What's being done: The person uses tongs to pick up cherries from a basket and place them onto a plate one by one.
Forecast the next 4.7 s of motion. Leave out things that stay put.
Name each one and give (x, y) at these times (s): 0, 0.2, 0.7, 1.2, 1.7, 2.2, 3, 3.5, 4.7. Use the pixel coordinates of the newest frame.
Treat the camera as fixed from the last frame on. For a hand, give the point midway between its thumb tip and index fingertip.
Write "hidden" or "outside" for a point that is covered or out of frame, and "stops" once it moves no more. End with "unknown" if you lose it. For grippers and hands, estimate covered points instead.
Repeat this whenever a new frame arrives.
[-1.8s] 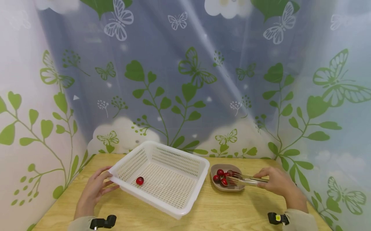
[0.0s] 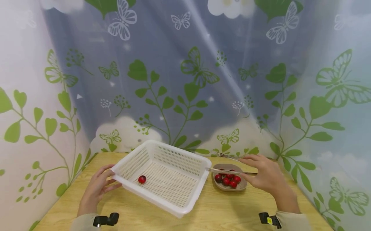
metal tongs: (233, 165) (226, 165) (203, 161) (184, 151) (170, 152) (159, 154) (154, 166) (153, 171) (154, 162)
red cherry: (142, 180) (142, 180) (142, 180) (142, 180) (142, 180) (142, 180) (142, 180) (142, 180) (138, 166)
right hand: (236, 165) (228, 164) (208, 159) (192, 150) (179, 149) (169, 151) (164, 161) (163, 167) (164, 158)

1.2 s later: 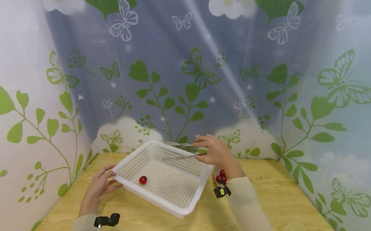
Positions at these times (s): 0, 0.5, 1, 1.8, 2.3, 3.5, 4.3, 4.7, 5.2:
metal tongs: (185, 151) (171, 153) (160, 155) (155, 167) (154, 172) (155, 163) (158, 159) (158, 159) (162, 158)
red cherry: (143, 180) (143, 180) (143, 180) (143, 180) (143, 180) (139, 166) (141, 163) (141, 162) (144, 161)
right hand: (193, 150) (180, 150) (170, 152) (165, 162) (164, 167) (165, 159) (169, 156) (169, 155) (172, 155)

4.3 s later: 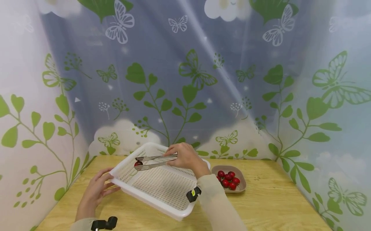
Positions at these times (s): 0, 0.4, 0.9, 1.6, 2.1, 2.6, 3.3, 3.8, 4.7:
metal tongs: (156, 161) (156, 160) (160, 159) (163, 161) (164, 161) (171, 161) (189, 160) (200, 158) (233, 161)
red cherry: (139, 165) (138, 164) (141, 163) (145, 165) (145, 165) (151, 163) (169, 162) (180, 159) (212, 159)
right hand: (166, 158) (166, 157) (170, 157) (174, 158) (174, 158) (180, 157) (197, 158) (208, 157) (238, 161)

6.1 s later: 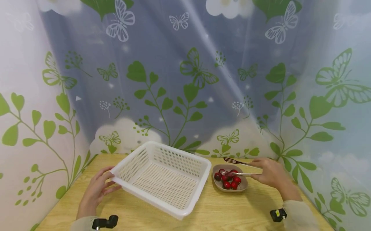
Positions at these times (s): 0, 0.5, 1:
metal tongs: (243, 167) (259, 165) hidden
right hand: (246, 168) (261, 165) unknown

